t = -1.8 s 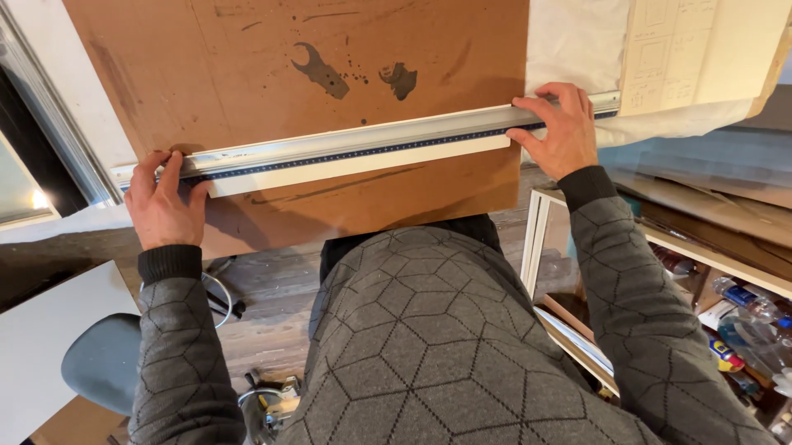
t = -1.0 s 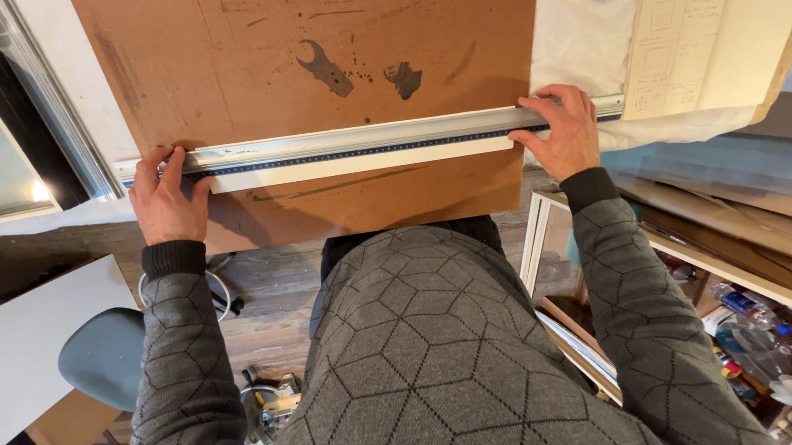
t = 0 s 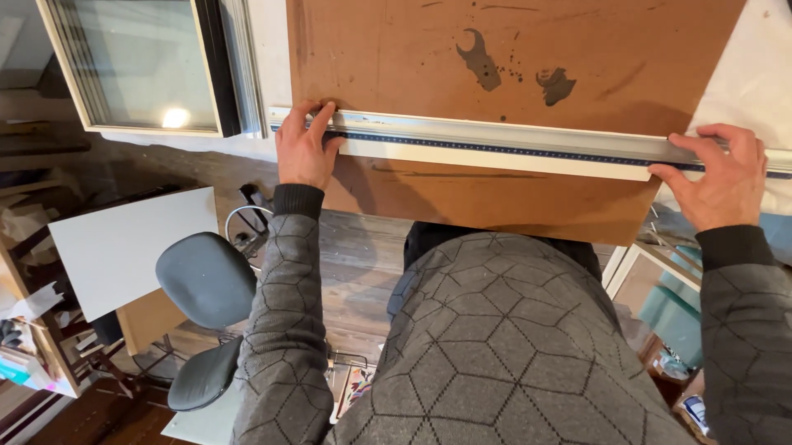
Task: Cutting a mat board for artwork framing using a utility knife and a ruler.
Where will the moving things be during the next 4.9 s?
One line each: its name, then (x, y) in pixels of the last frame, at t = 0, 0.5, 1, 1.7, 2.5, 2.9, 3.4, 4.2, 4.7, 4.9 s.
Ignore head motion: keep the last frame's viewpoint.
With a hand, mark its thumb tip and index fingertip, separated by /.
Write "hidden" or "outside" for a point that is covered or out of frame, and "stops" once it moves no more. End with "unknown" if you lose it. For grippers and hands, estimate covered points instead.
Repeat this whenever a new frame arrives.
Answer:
left hand: (339, 143)/(328, 105) (339, 139)/(337, 107) (340, 139)/(331, 110) (339, 139)/(336, 106) (340, 139)/(336, 118) (348, 142)/(347, 119) (349, 139)/(351, 117) (347, 140)/(352, 116) (347, 138)/(355, 115) (349, 139)/(359, 116)

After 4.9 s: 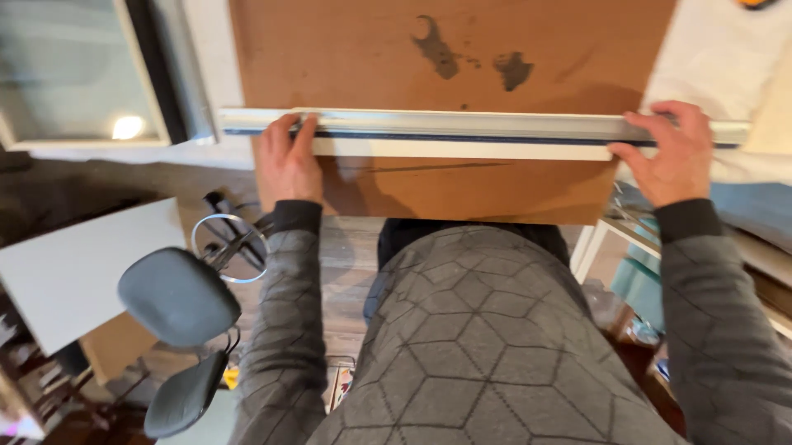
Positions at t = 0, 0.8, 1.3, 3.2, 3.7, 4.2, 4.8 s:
long metal ruler with blue scale: (470, 127) (473, 125) (471, 124) (506, 128) stops
left hand: (305, 142)/(313, 117) (332, 139)/(345, 120) (332, 137)/(344, 119) (427, 137)/(388, 135) (432, 136)/(392, 140) (435, 141)/(396, 142) (436, 142)/(398, 142)
right hand: (617, 151)/(638, 129) (613, 147)/(634, 116) (611, 147)/(630, 115) (668, 148)/(675, 115) (672, 145)/(679, 114) stops

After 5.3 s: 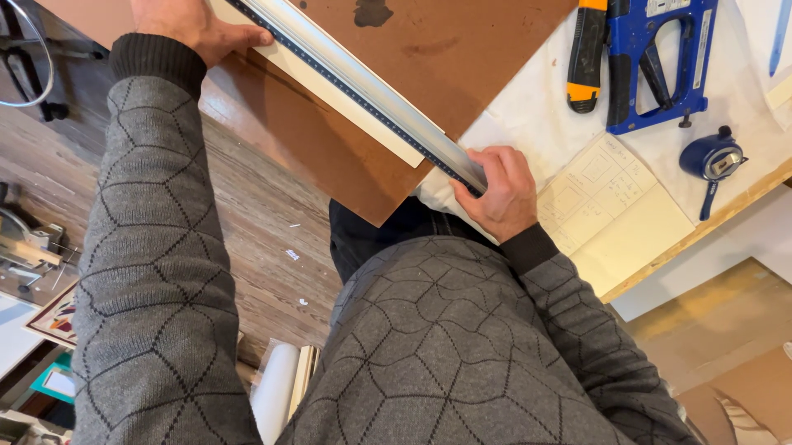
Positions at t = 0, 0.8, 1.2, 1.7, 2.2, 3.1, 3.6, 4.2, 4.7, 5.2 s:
long metal ruler with blue scale: (330, 66) (331, 67) (332, 70) (336, 68) (334, 67) (279, 28) (296, 34) (334, 65) (311, 48) (296, 38)
black and orange utility knife: (587, 52) (587, 52) (587, 52) (587, 52) (587, 52) (587, 52) (587, 52) (582, 37) outside outside
left hand: (260, 40)/(213, 8) (261, 40)/(213, 4) (262, 40)/(215, 13) (264, 37)/(223, 15) (267, 31)/(221, 6) (283, 43)/outside (320, 51)/outside (318, 47)/outside (319, 52)/outside (322, 60)/outside
right hand: (456, 182)/(472, 154) (452, 185)/(467, 155) (455, 182)/(469, 155) (442, 183)/(441, 141) (445, 178)/(438, 139) (443, 188)/(436, 140) (444, 186)/(437, 135) (549, 78)/(589, 40) outside outside

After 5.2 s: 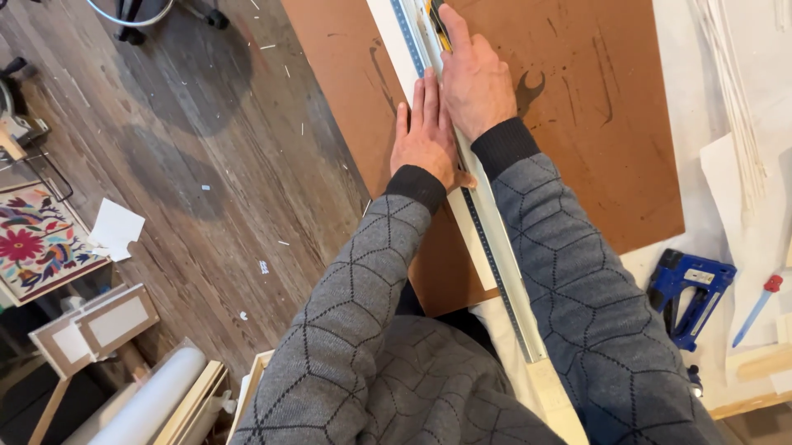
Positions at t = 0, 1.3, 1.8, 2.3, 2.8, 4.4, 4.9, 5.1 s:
long metal ruler with blue scale: (468, 167) (471, 180) (474, 186) (471, 182) (469, 178) (472, 190) stops
black and orange utility knife: (437, 22) (507, 219) (536, 298) (554, 335) (485, 119) (506, 213) (539, 308) (542, 318)
right hand: (446, 57)/(449, 7) (508, 252)/(512, 218) (534, 323)/(540, 295) (559, 363)/(564, 334) (484, 150)/(496, 113) (510, 247)/(514, 212) (542, 339)/(546, 308) (547, 350)/(549, 319)

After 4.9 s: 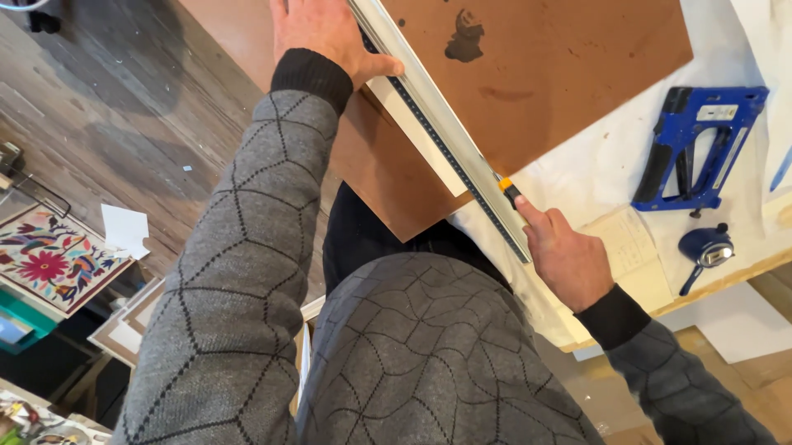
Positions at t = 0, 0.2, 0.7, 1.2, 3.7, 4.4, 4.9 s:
long metal ruler with blue scale: (411, 80) (413, 79) (407, 78) (392, 59) hidden (395, 62) (396, 56)
black and orange utility knife: (516, 200) (524, 211) (523, 160) outside (545, 239) outside hidden
right hand: (525, 233)/(521, 198) (534, 244)/(529, 209) (524, 191)/(532, 152) outside (548, 265)/(551, 229) outside outside

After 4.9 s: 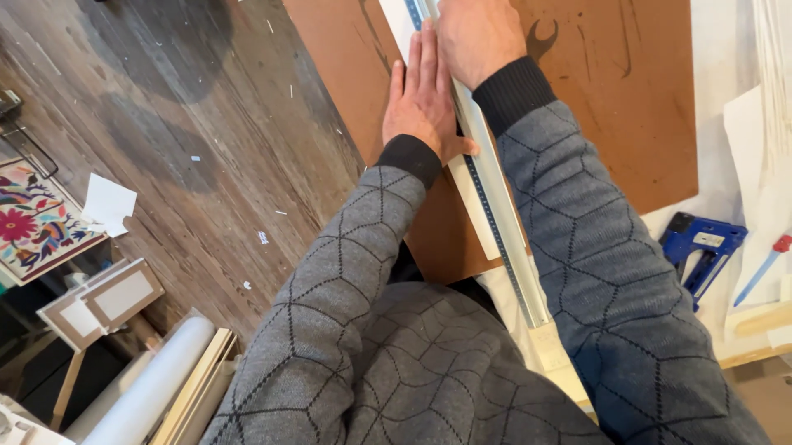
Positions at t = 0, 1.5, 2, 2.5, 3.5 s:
long metal ruler with blue scale: (474, 136) (473, 155) (477, 153) (478, 160) (481, 148)
black and orange utility knife: hidden (543, 268) (552, 287) (578, 289) hidden
left hand: (476, 148)/(434, 37) (468, 140)/(438, 93) (471, 138)/(442, 92) (470, 147)/(438, 59) (479, 156)/(442, 36)
right hand: (440, 22)/(452, 22) (551, 305)/(547, 271) (559, 323)/(556, 288) (568, 310)/(584, 278) (441, 15)/(449, 21)

